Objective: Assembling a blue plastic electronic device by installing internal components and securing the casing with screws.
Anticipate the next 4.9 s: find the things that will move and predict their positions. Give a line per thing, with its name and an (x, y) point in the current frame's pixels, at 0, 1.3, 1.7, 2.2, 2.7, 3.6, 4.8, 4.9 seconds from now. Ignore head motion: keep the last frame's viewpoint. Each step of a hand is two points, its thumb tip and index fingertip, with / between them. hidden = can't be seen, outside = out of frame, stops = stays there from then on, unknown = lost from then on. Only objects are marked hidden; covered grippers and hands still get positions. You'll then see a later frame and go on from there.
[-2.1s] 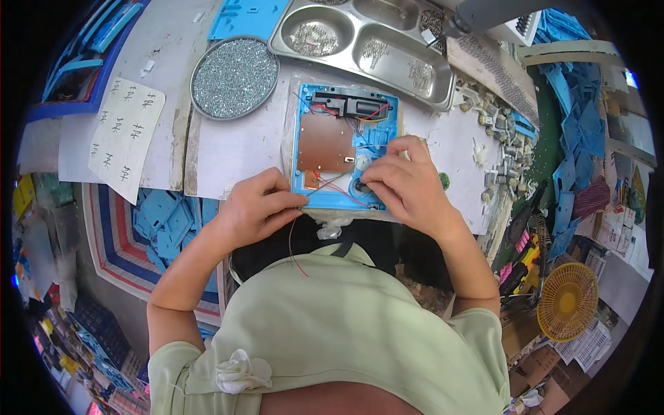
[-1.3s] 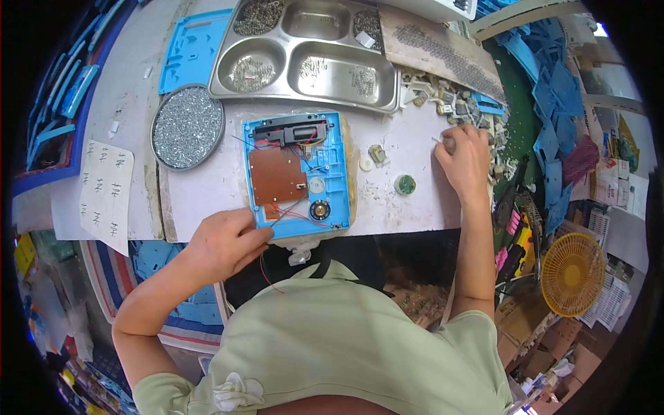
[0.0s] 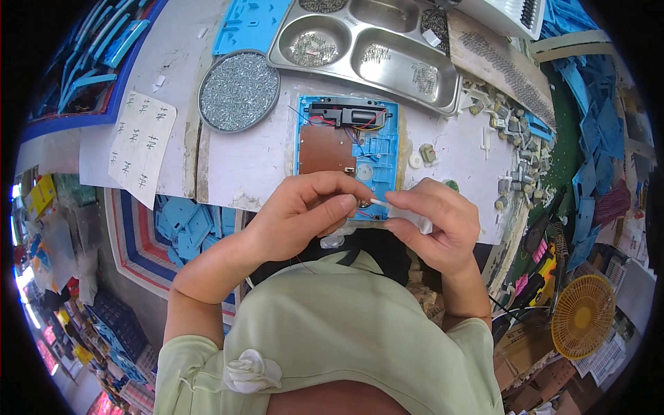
white plastic bracket: (405, 214) (433, 211) (387, 181) (379, 174) (371, 172) hidden (375, 173) (375, 173)
small silver motor: hidden hidden hidden hidden hidden (470, 183) (464, 193) (460, 192)
left hand: (350, 200)/(368, 202) (373, 170)/(375, 162) (349, 157)/(346, 151) (354, 160)/(350, 152) (345, 156)/(344, 153) (457, 183)/(462, 170) (476, 117)/(487, 111) (429, 147)/(443, 143)
right hand: (385, 225)/(390, 194) (434, 223)/(433, 205) (402, 192)/(396, 174) (394, 187)/(389, 167) (387, 188)/(378, 167) (458, 195)/(474, 174) (463, 208)/(464, 185) (460, 205)/(460, 182)

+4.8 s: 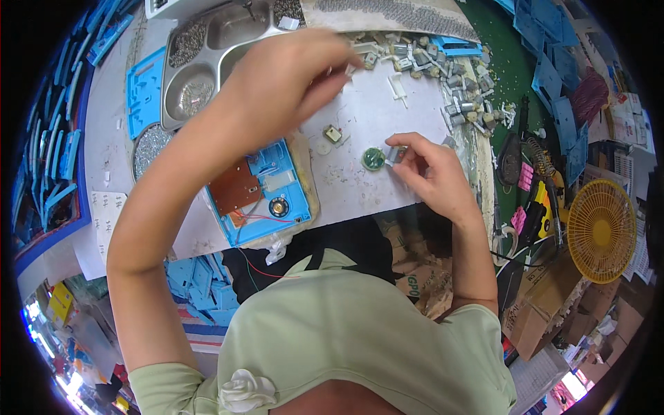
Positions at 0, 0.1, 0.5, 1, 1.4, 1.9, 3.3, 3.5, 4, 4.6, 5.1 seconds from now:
small silver motor: (394, 154) (389, 155) (378, 156) (309, 188) (297, 191) (295, 201) (305, 152) (286, 151) (286, 151) hidden hidden
left hand: (338, 77)/(348, 63) (292, 138)/(301, 126) (253, 218)/(256, 209) (278, 220)/(275, 196) (280, 220)/(272, 190) (272, 218)/(260, 203) (268, 204)/(268, 192) (266, 211)/(267, 195) (238, 167)/(231, 161) (241, 160)/(237, 150) (246, 164)/(242, 152)
right hand: (400, 170)/(391, 146) (395, 168)/(384, 144) (390, 161)/(370, 144) (312, 210)/(302, 171) (307, 210)/(296, 171) (304, 212)/(287, 183) (313, 155)/(312, 131) (290, 162)/(283, 142) (292, 158)/(284, 134) (274, 150)/(274, 135) (263, 175)/(255, 170)

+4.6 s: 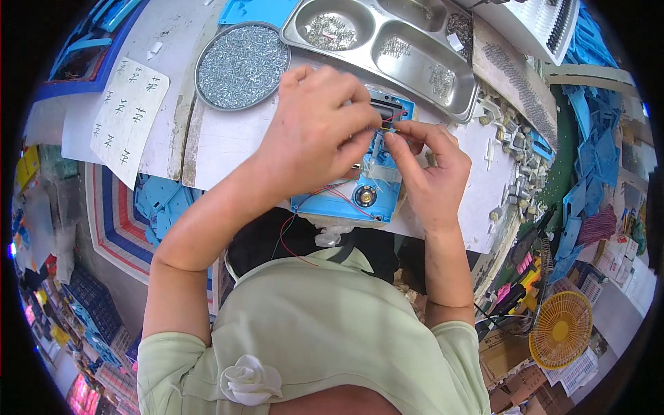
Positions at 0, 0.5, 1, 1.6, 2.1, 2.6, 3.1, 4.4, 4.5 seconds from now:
left hand: (364, 130)/(371, 120) (361, 136)/(371, 123) (345, 141)/(352, 134) (354, 150)/(356, 141) (363, 138)/(366, 128) (360, 142)/(361, 132) (348, 151)/(359, 128) (374, 146)/(379, 141) (378, 146)/(383, 142)
right hand: (390, 140)/(399, 127) (372, 157)/(375, 150) (369, 163)/(372, 156) (379, 137)/(385, 130) (380, 131)/(383, 125) (388, 133)/(389, 128) (400, 132)/(402, 127) (537, 296)/(533, 289) (540, 298)/(537, 289)

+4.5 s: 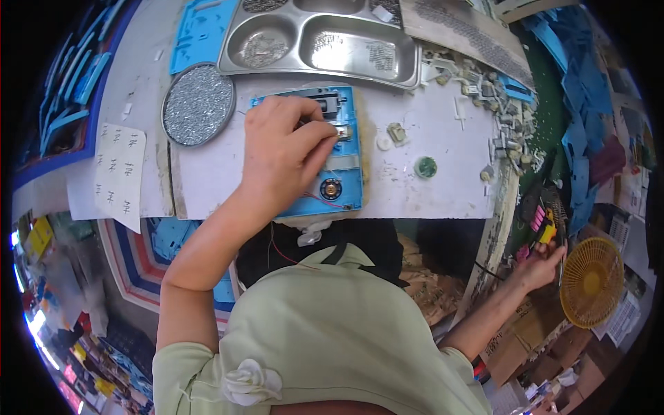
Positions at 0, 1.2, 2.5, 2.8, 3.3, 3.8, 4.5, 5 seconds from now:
black soldering iron: hidden (407, 197) (413, 195) (415, 193) (418, 186) (409, 186) (403, 186) (412, 188)
left hand: (327, 140)/(328, 134) (325, 150)/(328, 138) (327, 149)/(330, 139) (327, 150)/(330, 140) (319, 134)/(327, 120) (325, 140)/(334, 129) stops
right hand: (564, 248)/(558, 239) (388, 196)/(410, 184) (395, 193)/(416, 182) (397, 192)/(418, 180) (399, 185)/(421, 172) (389, 186)/(412, 172) (384, 186)/(403, 172) (392, 187)/(409, 175)

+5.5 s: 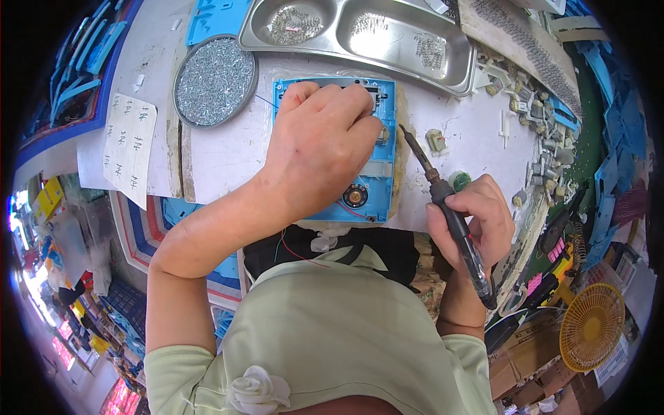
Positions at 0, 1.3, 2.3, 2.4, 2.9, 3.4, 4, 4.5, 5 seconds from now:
black soldering iron: (451, 210) (414, 133) (392, 108) (390, 108) (393, 110) (433, 198) (412, 194) stops
left hand: (361, 136)/(371, 129) (333, 136)/(335, 128) (341, 132)/(338, 125) (339, 131)/(336, 124) (334, 134)/(335, 130) (328, 129)/(321, 122) stops
right hand: (429, 201)/(455, 196) (381, 161)/(416, 112) (361, 126)/(387, 80) (357, 127)/(384, 80) (362, 128)/(389, 80) (416, 196)/(440, 185) (392, 191)/(411, 180) (394, 191)/(395, 185) (396, 196)/(401, 189)

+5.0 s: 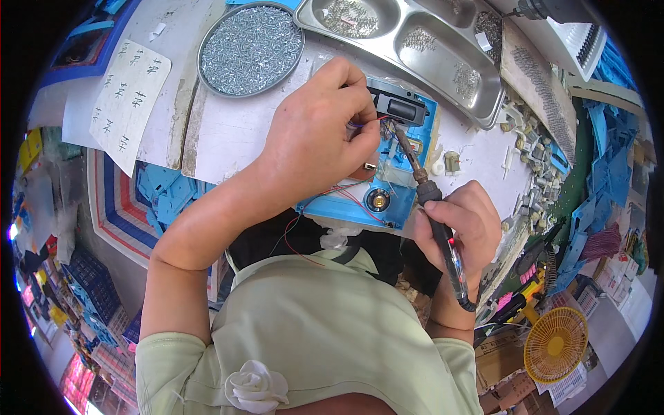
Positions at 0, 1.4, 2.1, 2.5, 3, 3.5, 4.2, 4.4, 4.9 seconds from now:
black soldering iron: (436, 211) (433, 203) (438, 201) (443, 213) (453, 219) (457, 219) (507, 214) (471, 192) (457, 192)
left hand: (366, 127)/(359, 119) (370, 125)/(363, 119) (370, 125)/(363, 119) (369, 124)/(362, 118) (368, 124)/(361, 118) (369, 123)/(361, 118) (384, 185)/(396, 174) (391, 170)/(392, 160) (384, 174)/(392, 167)
right hand: (418, 207)/(432, 203) (418, 194)/(431, 190) (420, 193)/(437, 187) (424, 207)/(444, 199) (435, 215)/(459, 208) (438, 214)/(464, 208) (496, 223)/(523, 211) (442, 201)/(485, 180) (432, 196)/(469, 176)

